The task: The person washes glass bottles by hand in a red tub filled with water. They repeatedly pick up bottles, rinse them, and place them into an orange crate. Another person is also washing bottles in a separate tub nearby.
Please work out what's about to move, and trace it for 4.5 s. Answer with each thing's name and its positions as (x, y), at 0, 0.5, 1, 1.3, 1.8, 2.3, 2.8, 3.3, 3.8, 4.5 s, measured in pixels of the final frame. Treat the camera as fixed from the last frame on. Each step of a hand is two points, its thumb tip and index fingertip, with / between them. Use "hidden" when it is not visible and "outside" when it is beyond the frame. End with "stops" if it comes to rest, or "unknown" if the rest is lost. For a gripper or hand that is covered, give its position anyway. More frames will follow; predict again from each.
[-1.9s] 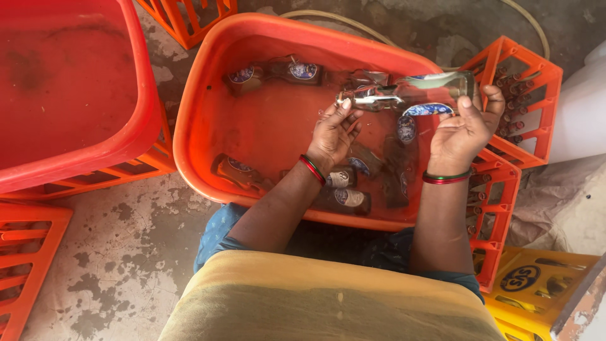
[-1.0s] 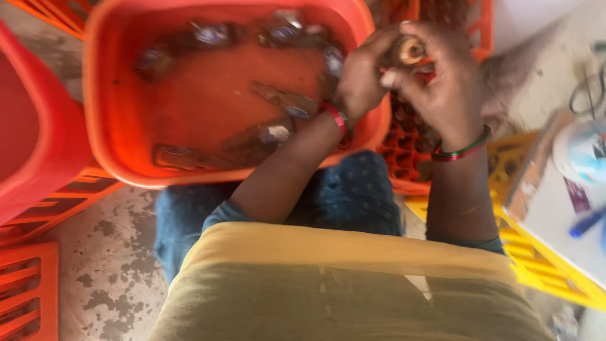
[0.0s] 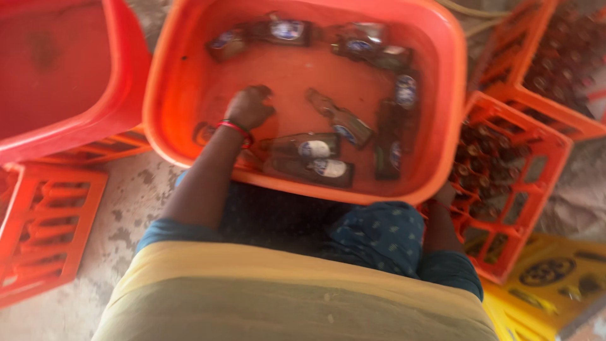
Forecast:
clear glass bottle with blue label: (305, 147) (311, 140) (300, 108) (303, 94) (311, 120) (299, 126) stops
clear glass bottle with blue label: (230, 43) (230, 43) (230, 43) (230, 43) (230, 43) (232, 35) (271, 37) (320, 80) (325, 91) (327, 90)
left hand: (274, 112)/(270, 95) (285, 136)/(284, 122) (313, 84)/(304, 61) (281, 61)/(270, 52) (281, 86)/(264, 84) (258, 48)/(243, 19) (278, 66)/(263, 38) (294, 58)/(272, 50) (288, 71)/(289, 77) (293, 76)/(300, 83)
right hand: (438, 169)/(450, 167) (527, 120)/(529, 118) (372, 88)/(376, 81) (364, 90)/(353, 90) (330, 126)/(338, 117) (316, 152)/(326, 123) (326, 108)/(339, 95) (337, 88)/(353, 66) (353, 78)/(370, 65) (360, 70)/(384, 58)

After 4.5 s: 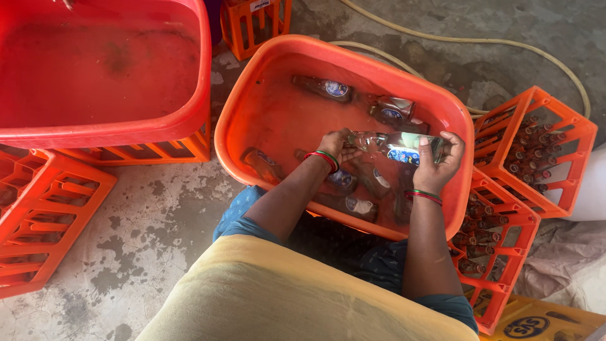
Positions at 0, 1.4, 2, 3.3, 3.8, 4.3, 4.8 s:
clear glass bottle with blue label: (400, 148) (396, 146) (405, 162) (421, 164) (420, 164) (405, 154) (402, 164)
left hand: (350, 130)/(353, 136) (353, 126)/(354, 128) (368, 138)/(357, 128) (381, 144)/(374, 135) (385, 145)/(379, 139) (378, 140)/(372, 138) (378, 136)/(372, 135)
right hand: (423, 139)/(442, 135) (431, 142)/(439, 140) (439, 158)/(429, 159) (452, 166)/(436, 168) (451, 168)/(437, 169) (443, 169)/(432, 170) (443, 168)/(430, 168)

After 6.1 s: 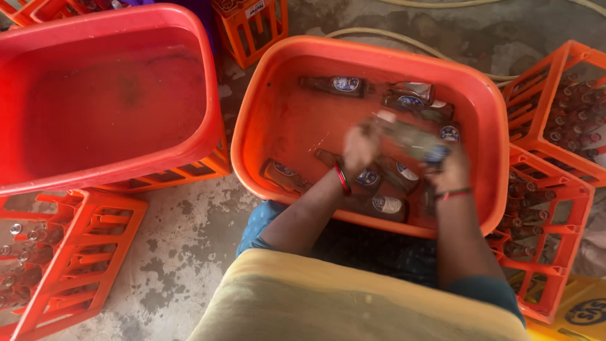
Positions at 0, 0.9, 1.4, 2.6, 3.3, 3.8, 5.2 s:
clear glass bottle with blue label: (412, 139) (399, 144) (432, 132) (417, 132) (399, 131) (403, 130) (407, 132)
left hand: (368, 119)/(370, 123) (355, 118)/(363, 125) (375, 120)/(376, 126) (383, 115)/(378, 104) (350, 106)/(338, 117) (349, 108)/(344, 119) (354, 110)/(351, 119)
right hand: (443, 145)/(428, 150) (440, 134)/(440, 135) (479, 110)/(481, 116) (449, 129)/(430, 135) (426, 133)/(423, 138) (422, 137)/(421, 141) (429, 135)/(427, 142)

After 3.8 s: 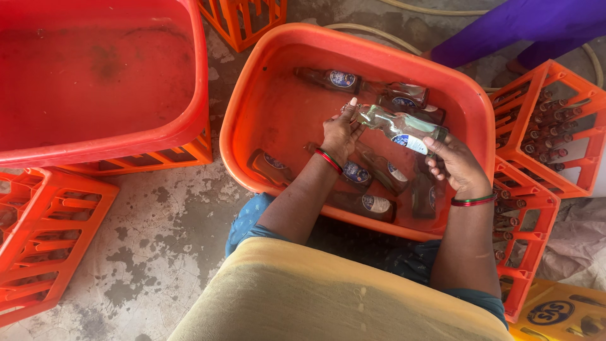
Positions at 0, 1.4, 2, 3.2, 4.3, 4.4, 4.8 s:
clear glass bottle with blue label: (405, 129) (410, 132) (412, 131) (415, 127) (376, 138) (377, 137) (408, 117)
left hand: (353, 103)/(345, 113) (358, 105)/(353, 114) (360, 104)/(358, 115) (381, 107)/(357, 100) (352, 119)/(347, 118) (355, 114)/(350, 112) (360, 105)/(358, 112)
right hand: (427, 138)/(424, 141) (433, 137)/(428, 144) (436, 132)/(432, 139) (451, 124)/(431, 136) (403, 136)/(395, 144) (406, 136)/(396, 143) (443, 111)/(441, 113)

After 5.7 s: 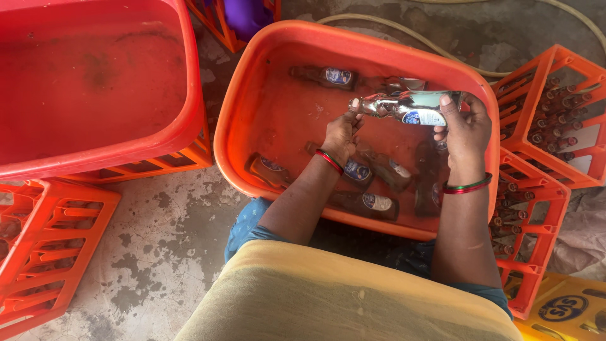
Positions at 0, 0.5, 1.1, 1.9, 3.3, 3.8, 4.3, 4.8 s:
clear glass bottle with blue label: (349, 168) (349, 168) (349, 168) (349, 168) (349, 168) (349, 168) (332, 163) (363, 155)
clear glass bottle with blue label: (411, 108) (408, 117) (402, 112) (405, 108) (519, 227) (464, 218) hidden hidden
left hand: (357, 101)/(359, 112) (365, 100)/(360, 99) (349, 108)/(336, 108) (351, 109)/(346, 110) (485, 183)/(486, 153) (311, 141)/(308, 126) (298, 152)/(297, 140) (359, 139)/(356, 120)
right hand: (445, 97)/(454, 93) (447, 109)/(431, 116) (445, 101)/(437, 108) (437, 97)/(446, 98) (530, 226)/(540, 224) (443, 214)/(467, 218) (481, 204)/(488, 206) (457, 135)/(464, 126)

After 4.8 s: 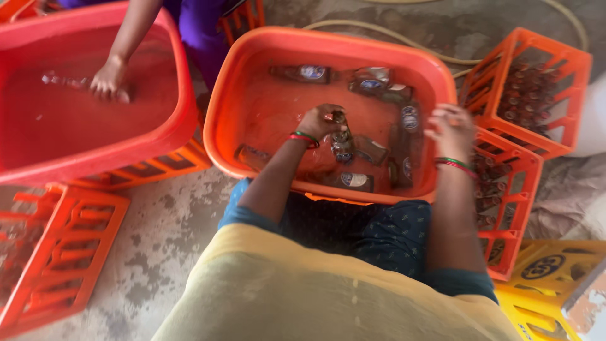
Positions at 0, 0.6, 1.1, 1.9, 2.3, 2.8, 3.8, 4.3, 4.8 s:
clear glass bottle with blue label: (341, 140) (360, 123) (360, 122) (360, 117) (350, 121) (351, 130) (353, 120) (360, 125) (358, 126)
left hand: (344, 130)/(341, 112) (334, 97)/(326, 86) (335, 113)/(333, 102) (332, 98)/(329, 94) (323, 101)/(325, 105) (325, 109)/(323, 107) (354, 112)/(358, 108) (327, 109)/(333, 116) (323, 106)/(329, 109)
right hand: (435, 119)/(441, 110) (385, 123)/(368, 137) (394, 119)/(392, 122) (390, 122)/(385, 120) (404, 119)/(403, 119) (404, 124)/(399, 126) (406, 113)/(397, 121) (412, 112)/(404, 120) (411, 117)/(395, 127)

